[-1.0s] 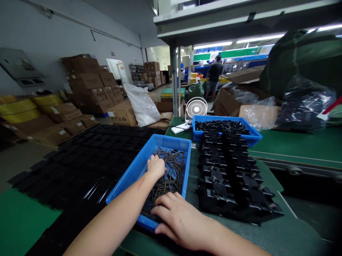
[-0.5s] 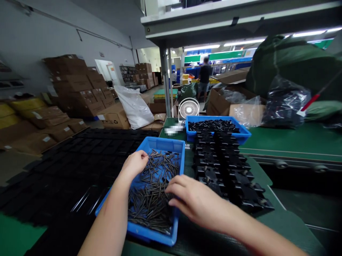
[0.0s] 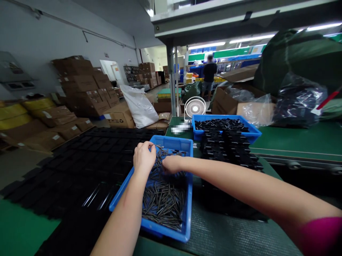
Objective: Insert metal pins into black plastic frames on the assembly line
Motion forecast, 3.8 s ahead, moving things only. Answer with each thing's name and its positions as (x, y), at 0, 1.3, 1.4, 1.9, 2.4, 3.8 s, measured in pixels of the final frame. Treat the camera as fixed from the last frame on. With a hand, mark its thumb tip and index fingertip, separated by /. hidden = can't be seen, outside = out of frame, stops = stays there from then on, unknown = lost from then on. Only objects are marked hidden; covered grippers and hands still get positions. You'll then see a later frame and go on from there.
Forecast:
bunch of metal pins: (153, 147) (174, 151) (174, 151) (196, 162) (191, 165) (204, 177)
left hand: (153, 146)/(154, 146) (176, 149)/(177, 152) (178, 151)/(179, 153) (197, 163)/(200, 163) (193, 160)/(189, 176) (203, 176)/(205, 177)
right hand: (168, 174)/(167, 172) (182, 149)/(178, 143) (189, 155)/(183, 147) (211, 166)/(208, 156) (209, 172)/(204, 159) (256, 165)/(254, 166)

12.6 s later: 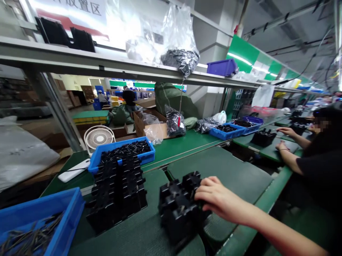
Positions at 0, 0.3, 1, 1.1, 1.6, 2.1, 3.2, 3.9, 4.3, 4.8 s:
black plastic frame block: (183, 209) (215, 181) (203, 179) stops
row of black plastic frames: (118, 192) (118, 192) (118, 192) (118, 192) (118, 192) (118, 192) (123, 200) (112, 208) stops
bunch of metal pins: hidden (123, 234) (105, 213) (101, 212) (89, 210) (109, 213) (77, 202) (89, 207) (99, 208) (95, 214)
right hand: (202, 208)/(196, 202) (227, 184)/(222, 180) (115, 211)/(119, 222) (107, 207)/(110, 219) (110, 195)/(106, 196) (138, 177)/(136, 177) (112, 177)/(119, 170) (99, 194)/(103, 198) (105, 201)/(107, 206) (109, 202)/(109, 205)

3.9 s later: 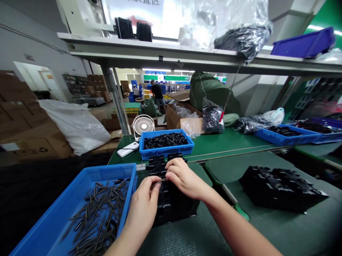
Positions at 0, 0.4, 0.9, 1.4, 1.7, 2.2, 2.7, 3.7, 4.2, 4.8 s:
bunch of metal pins: (159, 182) (166, 185) (164, 190) (166, 186) (167, 186) (170, 187) (169, 186) (165, 184) (168, 189) (154, 179)
left hand: (159, 184)/(162, 182) (163, 187)/(166, 185) (160, 180)/(162, 183) (161, 181)/(166, 184) (167, 188)/(167, 186) (168, 186)/(171, 197) (166, 185)/(168, 199) (164, 184)/(165, 191) (167, 189)/(170, 192) (153, 176)/(157, 180)
right hand: (167, 173)/(167, 177) (171, 181)/(173, 186) (176, 183)/(176, 185) (174, 184)/(176, 186) (174, 183)/(172, 183) (174, 192)/(172, 186) (172, 186)/(169, 175) (188, 173)/(182, 162) (171, 185)/(172, 189) (173, 181)/(174, 184)

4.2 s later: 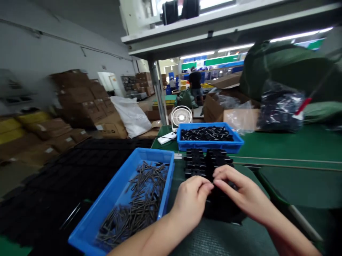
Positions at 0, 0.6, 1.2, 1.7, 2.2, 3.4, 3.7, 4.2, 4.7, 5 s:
bunch of metal pins: (212, 185) (196, 170) (207, 185) (202, 179) (202, 184) (186, 164) (186, 165) hidden hidden hidden
left hand: (211, 185)/(214, 189) (195, 167)/(199, 172) (210, 188)/(211, 186) (200, 176)/(203, 180) (200, 179)/(206, 183) (185, 168)/(188, 167) (186, 168)/(189, 167) (160, 158)/(164, 157) (143, 192)/(141, 189) (144, 191)/(143, 189)
right hand: (216, 181)/(216, 186) (218, 178)/(219, 182) (212, 180)/(214, 185) (210, 184)/(210, 188) (209, 185)/(207, 186) (205, 196)/(194, 196) (197, 190)/(190, 178) (202, 172)/(200, 172) (199, 170)/(200, 168) (196, 174)/(194, 172)

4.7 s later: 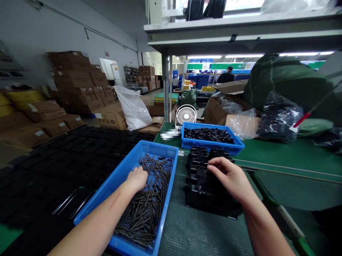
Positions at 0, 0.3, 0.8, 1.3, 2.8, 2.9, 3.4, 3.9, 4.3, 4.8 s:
bunch of metal pins: (143, 176) (147, 178) (157, 162) (202, 172) (196, 172) (195, 172) (182, 160) (190, 167) (195, 173) (193, 169)
left hand: (147, 183)/(144, 179) (147, 182)/(147, 180) (160, 164)/(159, 161) (202, 173)/(202, 174) (197, 170)/(194, 179) (195, 168)/(192, 178) (182, 156)/(182, 167) (189, 163)/(189, 174) (196, 169)/(195, 179) (196, 168)/(191, 166)
right hand: (209, 166)/(208, 164) (206, 169)/(203, 167) (199, 175)/(198, 172) (207, 173)/(209, 176) (204, 171)/(202, 175) (203, 170)/(202, 174) (206, 164)/(203, 166) (204, 161)/(202, 164) (201, 172)/(199, 169) (239, 159)/(238, 161)

